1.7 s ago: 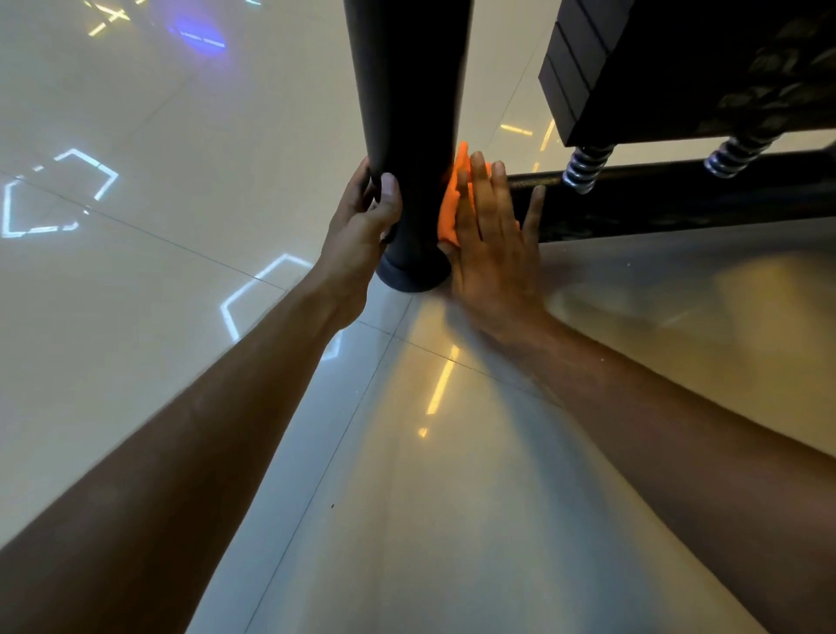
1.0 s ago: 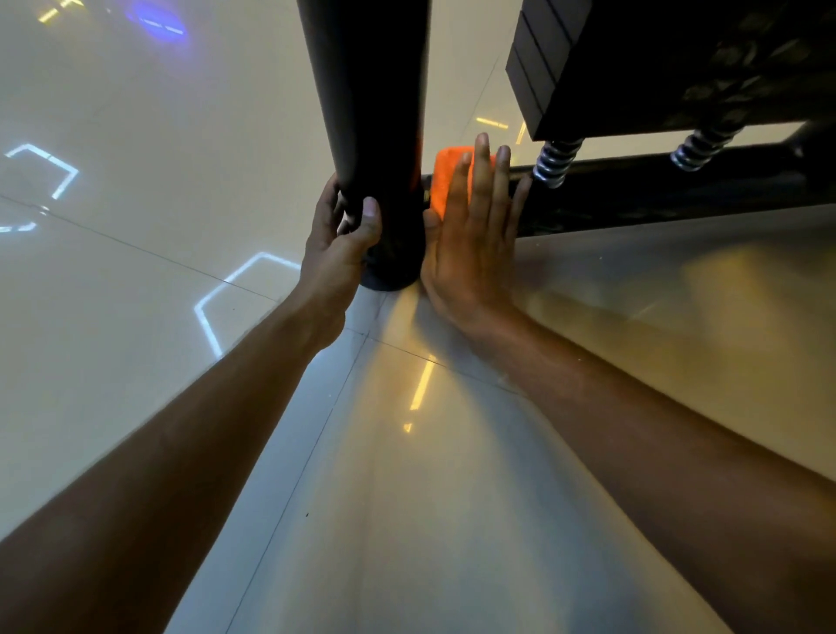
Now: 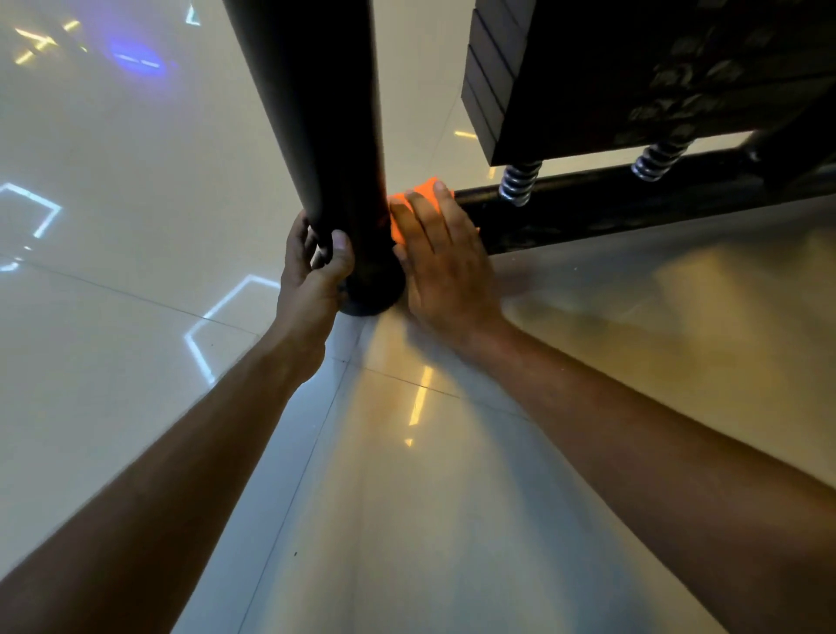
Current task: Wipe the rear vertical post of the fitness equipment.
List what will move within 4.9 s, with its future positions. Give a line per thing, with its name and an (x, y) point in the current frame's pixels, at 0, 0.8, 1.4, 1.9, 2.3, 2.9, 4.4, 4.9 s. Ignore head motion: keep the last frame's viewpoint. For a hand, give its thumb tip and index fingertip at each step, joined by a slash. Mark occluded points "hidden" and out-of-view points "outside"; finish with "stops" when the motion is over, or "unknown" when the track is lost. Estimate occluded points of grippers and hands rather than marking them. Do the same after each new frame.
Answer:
orange cleaning cloth: (418, 209) (427, 214) (538, 284) (526, 220) (533, 210) (550, 215) (631, 233) (765, 239)
left hand: (341, 235)/(319, 206) (345, 233)/(325, 214) (474, 298)/(454, 300) (470, 230)/(467, 203) (456, 230)/(456, 196) (489, 230)/(479, 185) (541, 248)/(508, 197) (653, 242)/(614, 188)
right hand: (405, 238)/(409, 192) (430, 248)/(419, 202) (541, 274)/(530, 220) (512, 229)/(546, 178) (523, 216)/(556, 175) (538, 233)/(559, 179) (629, 249)/(634, 189) (763, 226)/(774, 172)

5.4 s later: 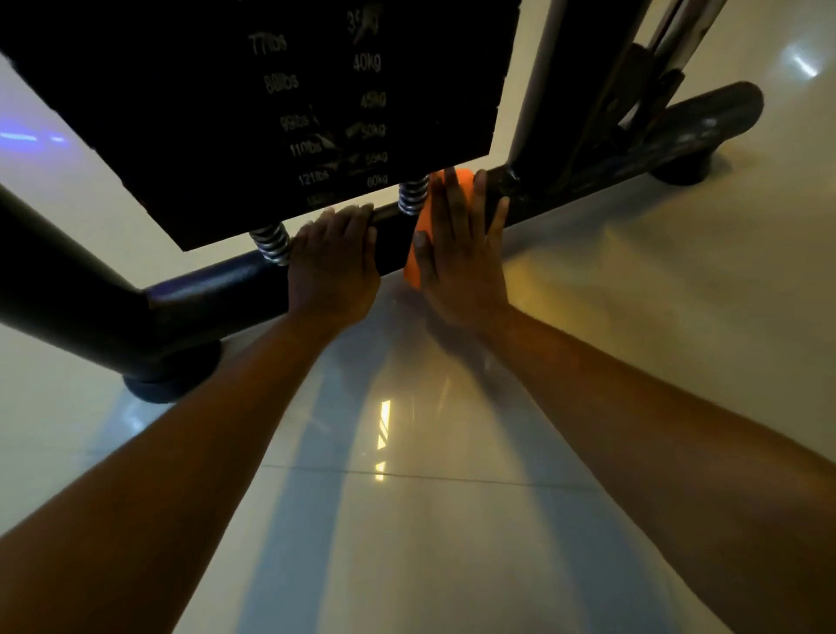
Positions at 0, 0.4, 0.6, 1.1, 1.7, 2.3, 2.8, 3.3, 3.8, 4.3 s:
orange cleaning cloth: (438, 220) (437, 215) (437, 213) (462, 208) (480, 192) (481, 191) (465, 192) (562, 227) (571, 195) (558, 194)
left hand: (365, 230)/(357, 211) (368, 229)/(362, 205) (367, 228)/(360, 204) (407, 236)/(381, 200) (419, 231)/(385, 199) (413, 231)/(386, 198) (412, 241)/(388, 196) (503, 251)/(486, 206) (533, 193)/(496, 159) (509, 204)/(497, 157)
right hand: (422, 237)/(445, 189) (430, 221)/(456, 183) (412, 227)/(443, 185) (459, 221)/(460, 172) (459, 218)/(460, 172) (472, 204)/(481, 164) (459, 231)/(457, 179) (556, 223)/(554, 185) (569, 184)/(581, 148) (577, 160)/(595, 144)

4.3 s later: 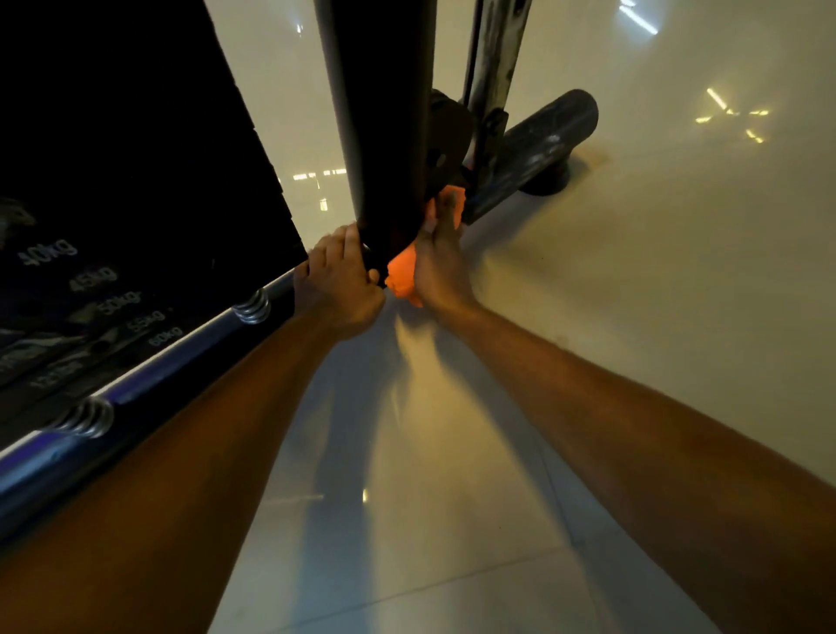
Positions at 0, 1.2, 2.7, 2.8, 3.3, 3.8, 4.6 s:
orange cleaning cloth: (421, 248) (446, 226) (542, 175) (528, 168) (504, 180) (496, 179) (514, 162)
left hand: (372, 271)/(347, 222) (375, 273)/(345, 225) (494, 200)/(462, 177) (486, 186)/(460, 169) (462, 224)/(453, 173) (494, 195)/(470, 174) (484, 203)/(446, 167)
right hand: (427, 214)/(444, 188) (443, 232)/(430, 189) (540, 178)/(538, 134) (525, 167)/(524, 126) (498, 198)/(496, 153) (484, 204)/(499, 149) (515, 172)/(511, 133)

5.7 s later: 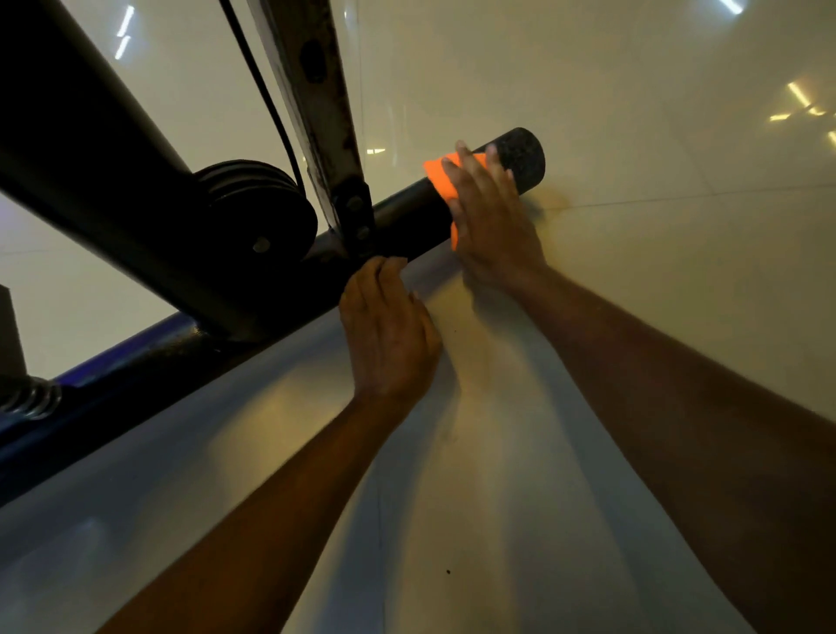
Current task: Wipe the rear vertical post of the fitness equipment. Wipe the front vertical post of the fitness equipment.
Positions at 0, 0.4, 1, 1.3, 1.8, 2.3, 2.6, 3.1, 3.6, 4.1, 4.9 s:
orange cleaning cloth: (455, 186) (491, 161) (498, 154) (498, 156) (487, 151) (497, 163) (485, 169) (496, 172) (536, 242) hidden hidden
left hand: (409, 296)/(393, 261) (443, 226)/(419, 187) (454, 202)/(431, 169) (454, 207)/(432, 171) (453, 207)/(431, 174) (450, 208)/(429, 173) (451, 206)/(429, 171) (451, 217)/(432, 175) (445, 274)/(438, 234) unknown
right hand: (459, 201)/(455, 152) (488, 166)/(485, 138) (505, 158)/(495, 132) (505, 153)/(492, 129) (483, 179)/(473, 151) (502, 158)/(493, 133) (484, 196)/(479, 155) (493, 196)/(486, 161) (532, 236)/(532, 199) unknown

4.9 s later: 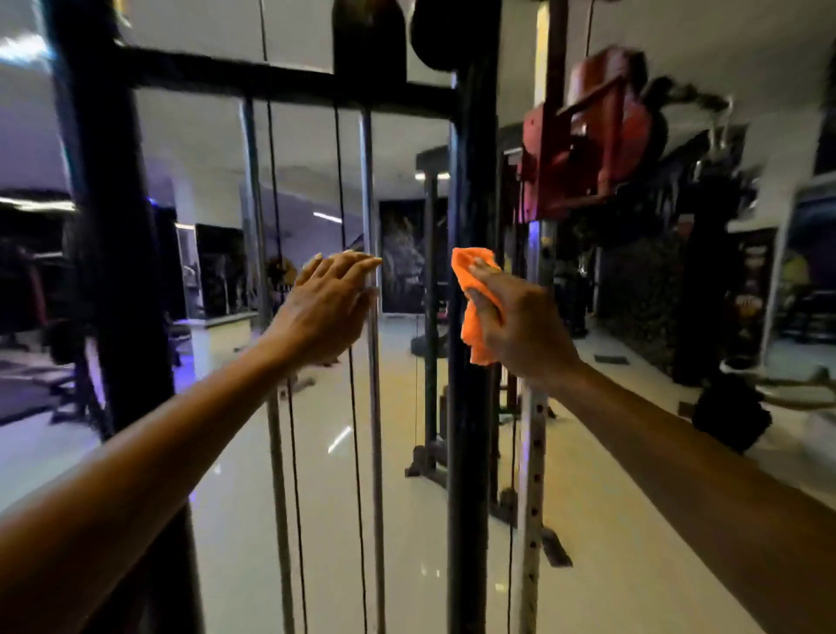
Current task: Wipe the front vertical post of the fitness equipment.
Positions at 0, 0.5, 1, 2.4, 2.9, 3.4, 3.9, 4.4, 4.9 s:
orange cleaning cloth: (475, 298) (263, 71) (184, 67) (180, 56) (236, 87) (279, 86) (325, 81) (337, 69) (378, 13)
left hand: (370, 291)/(375, 257) (165, 53)/(161, 10) (101, 52)/(100, 9) (133, 81)/(146, 43) (166, 92)/(159, 38) (206, 93)/(201, 40) (261, 94)/(259, 43) (281, 92)/(280, 44) (340, 61)/(341, 13)
right hand: (473, 288)/(471, 255) (245, 54)/(252, 16) (146, 59)/(164, 31) (163, 86)/(157, 38) (233, 101)/(223, 40) (296, 110)/(270, 47) (333, 95)/(328, 43) (352, 106)/(334, 55) (362, 25)/outside

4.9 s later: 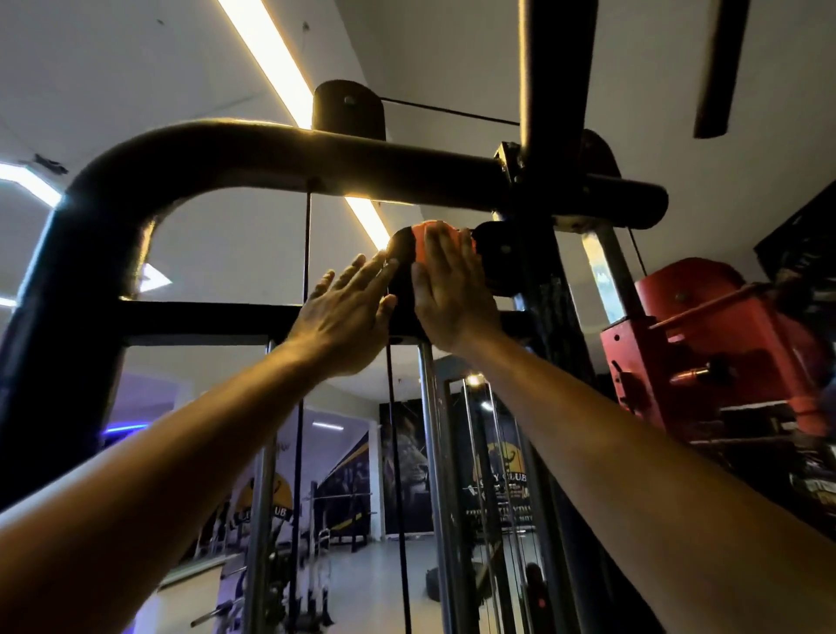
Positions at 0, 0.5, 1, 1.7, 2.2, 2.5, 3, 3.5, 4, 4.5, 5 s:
orange cleaning cloth: (438, 246) (421, 240) (421, 248) (460, 317) (522, 332) (561, 318) (555, 263) (550, 255) (543, 265) (550, 267) (557, 303)
left hand: (395, 294)/(394, 249) (379, 279)/(374, 238) (382, 300)/(378, 259) (392, 323)/(396, 275) (470, 358)/(475, 305) (507, 356)/(506, 308) (514, 299)/(512, 274) (524, 294)/(518, 268) (507, 294)/(511, 264) (519, 295)/(518, 258) (518, 308)/(513, 270)
right hand: (421, 257)/(431, 220) (398, 255)/(406, 218) (400, 273)/(406, 230) (468, 342)/(457, 293) (525, 358)/(516, 301) (564, 340)/(564, 286) (540, 275)/(551, 238) (529, 259)/(543, 226) (539, 265)/(541, 230) (537, 277)/(544, 242) (541, 327)/(549, 286)

